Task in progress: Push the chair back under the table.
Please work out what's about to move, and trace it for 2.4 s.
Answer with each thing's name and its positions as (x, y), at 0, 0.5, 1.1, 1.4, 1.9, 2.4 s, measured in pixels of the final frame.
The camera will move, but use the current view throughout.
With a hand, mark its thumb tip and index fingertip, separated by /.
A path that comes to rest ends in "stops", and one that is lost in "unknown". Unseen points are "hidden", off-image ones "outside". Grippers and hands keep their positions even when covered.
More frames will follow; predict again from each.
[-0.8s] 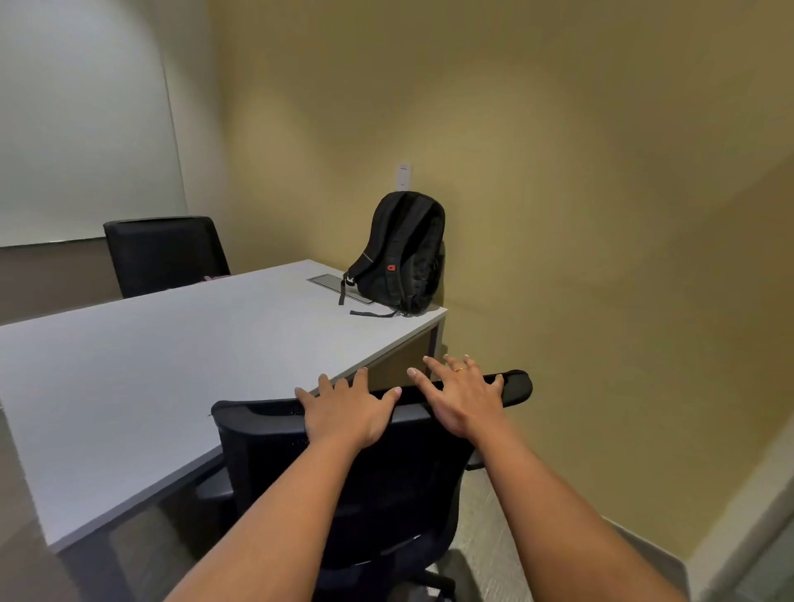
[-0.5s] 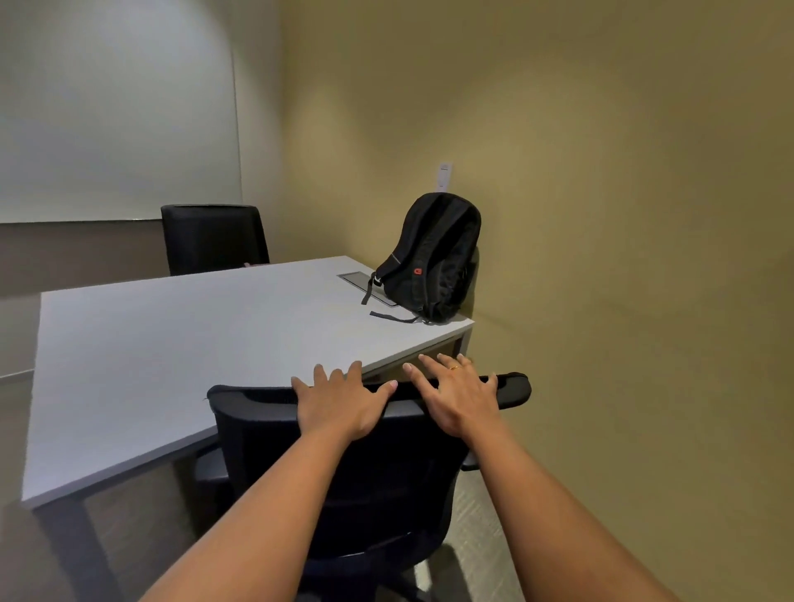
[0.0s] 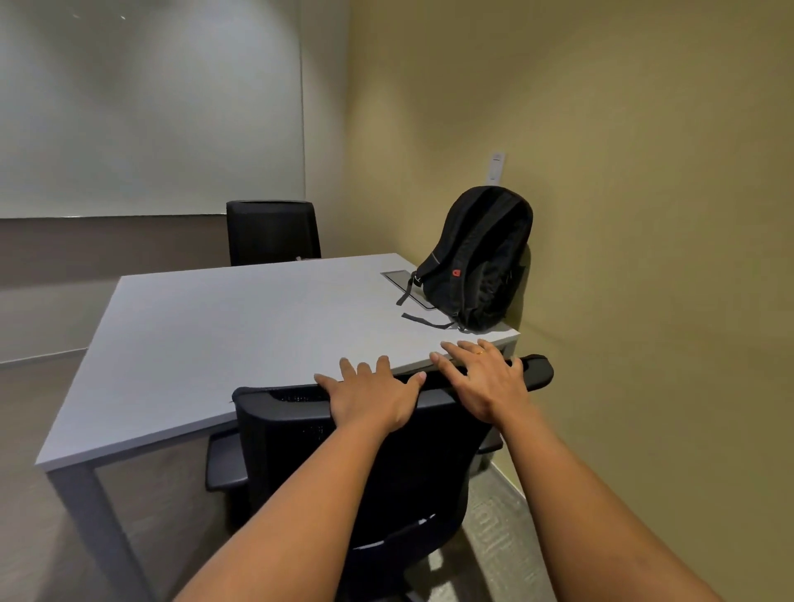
black office chair: (385, 465) (418, 408) (433, 361) (432, 348) stops
left hand: (420, 371)/(380, 352) (435, 331)/(396, 317) (441, 295)/(401, 289) (433, 287)/(399, 281) (436, 286)/(404, 279) (437, 290)/(406, 280)
right hand: (434, 354)/(443, 337) (446, 317)/(445, 310) (445, 289)/(441, 285) (439, 282)/(437, 278) (440, 281)/(440, 276) (446, 286)/(445, 281)

